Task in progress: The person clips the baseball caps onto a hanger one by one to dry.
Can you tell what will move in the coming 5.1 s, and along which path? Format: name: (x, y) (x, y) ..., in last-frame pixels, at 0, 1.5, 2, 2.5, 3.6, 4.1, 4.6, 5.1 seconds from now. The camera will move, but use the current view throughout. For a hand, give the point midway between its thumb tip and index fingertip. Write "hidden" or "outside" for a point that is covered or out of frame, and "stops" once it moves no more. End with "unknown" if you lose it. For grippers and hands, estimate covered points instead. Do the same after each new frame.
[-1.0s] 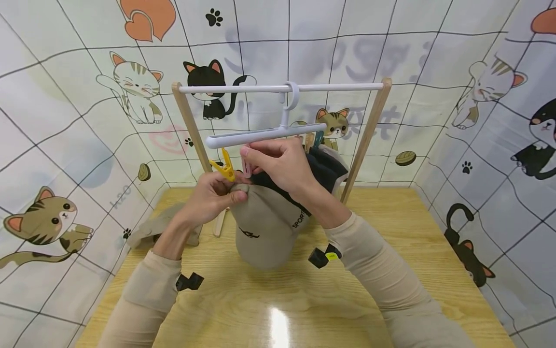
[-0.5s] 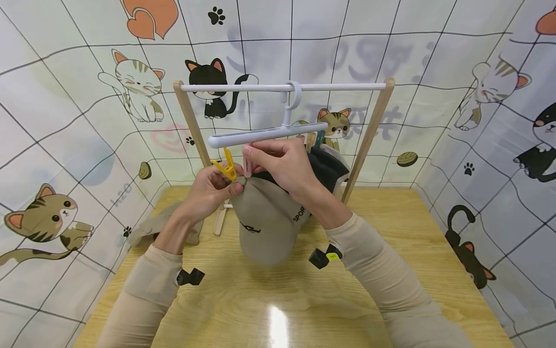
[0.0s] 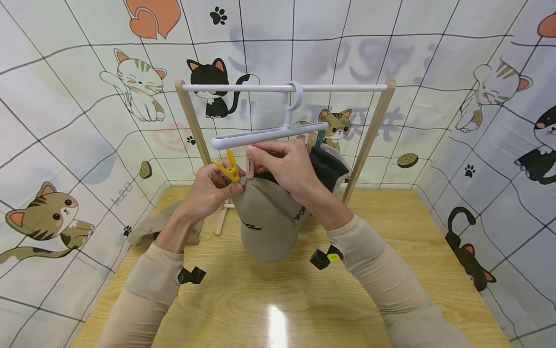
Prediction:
beige SPORT baseball cap: (268, 217) (270, 212) (269, 211) (269, 211) (268, 209) (268, 208) (256, 212) (256, 212)
left hand: (248, 182) (243, 180) (242, 176) (243, 175) (247, 174) (246, 173) (243, 174) (233, 182)
right hand: (250, 151) (253, 151) (253, 152) (252, 154) (255, 156) (258, 161) (263, 166) (264, 171)

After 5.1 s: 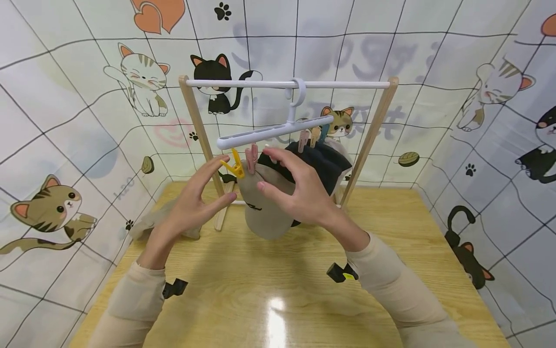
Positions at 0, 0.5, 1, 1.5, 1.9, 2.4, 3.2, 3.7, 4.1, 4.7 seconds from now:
khaki baseball cap with small lettering: (158, 219) (158, 219) (158, 219) (158, 219) (158, 219) (175, 212) (184, 214) (191, 221) (192, 227) hidden
left hand: (235, 178) (202, 192) (174, 210) (161, 221) (158, 223) (160, 223) (152, 220) (154, 213) (159, 209) (180, 208)
right hand: (266, 167) (261, 169) (248, 171) (238, 171) (236, 167) (231, 164) stops

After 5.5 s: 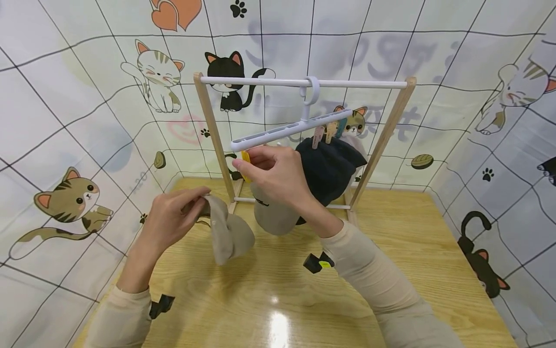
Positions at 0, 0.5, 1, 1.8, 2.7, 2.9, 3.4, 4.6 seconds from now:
khaki baseball cap with small lettering: (226, 230) (213, 231) (215, 225) (224, 239) (246, 226) (244, 224) (245, 227) (247, 222)
yellow clothes clip: (245, 158) (243, 158) (243, 159) (243, 164) (241, 171) stops
left hand: (209, 196) (204, 195) (211, 196) (217, 207) (233, 191) (233, 186) (233, 193) (238, 182)

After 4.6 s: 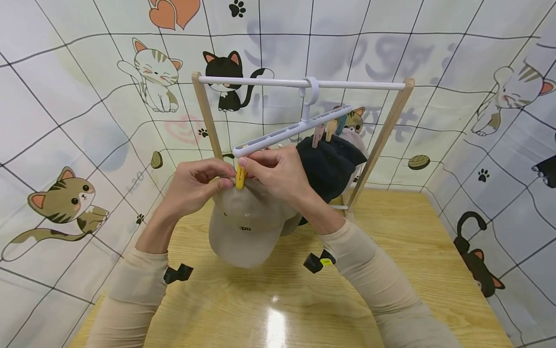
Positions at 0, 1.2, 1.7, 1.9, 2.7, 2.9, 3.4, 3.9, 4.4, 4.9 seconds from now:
khaki baseball cap with small lettering: (246, 222) (247, 212) (252, 210) (255, 211) (250, 199) (249, 198) (245, 195) (243, 190) (237, 183) (234, 178)
white clip hanger: (297, 129) (297, 129) (297, 129) (297, 129) (298, 125) (298, 125) (298, 124) (298, 123) (290, 121) (285, 120)
yellow clothes clip: (240, 175) (234, 167) (236, 163) (238, 163) (231, 156) (230, 156) (228, 152) (227, 147) (220, 138) (215, 130)
left hand: (237, 182) (234, 173) (241, 168) (244, 168) (237, 163) (236, 162) (233, 158) (232, 153) (228, 143) (224, 137)
right hand: (243, 162) (242, 160) (247, 161) (256, 167) (341, 159) (346, 153) (353, 134) (352, 135) (347, 143) (347, 147)

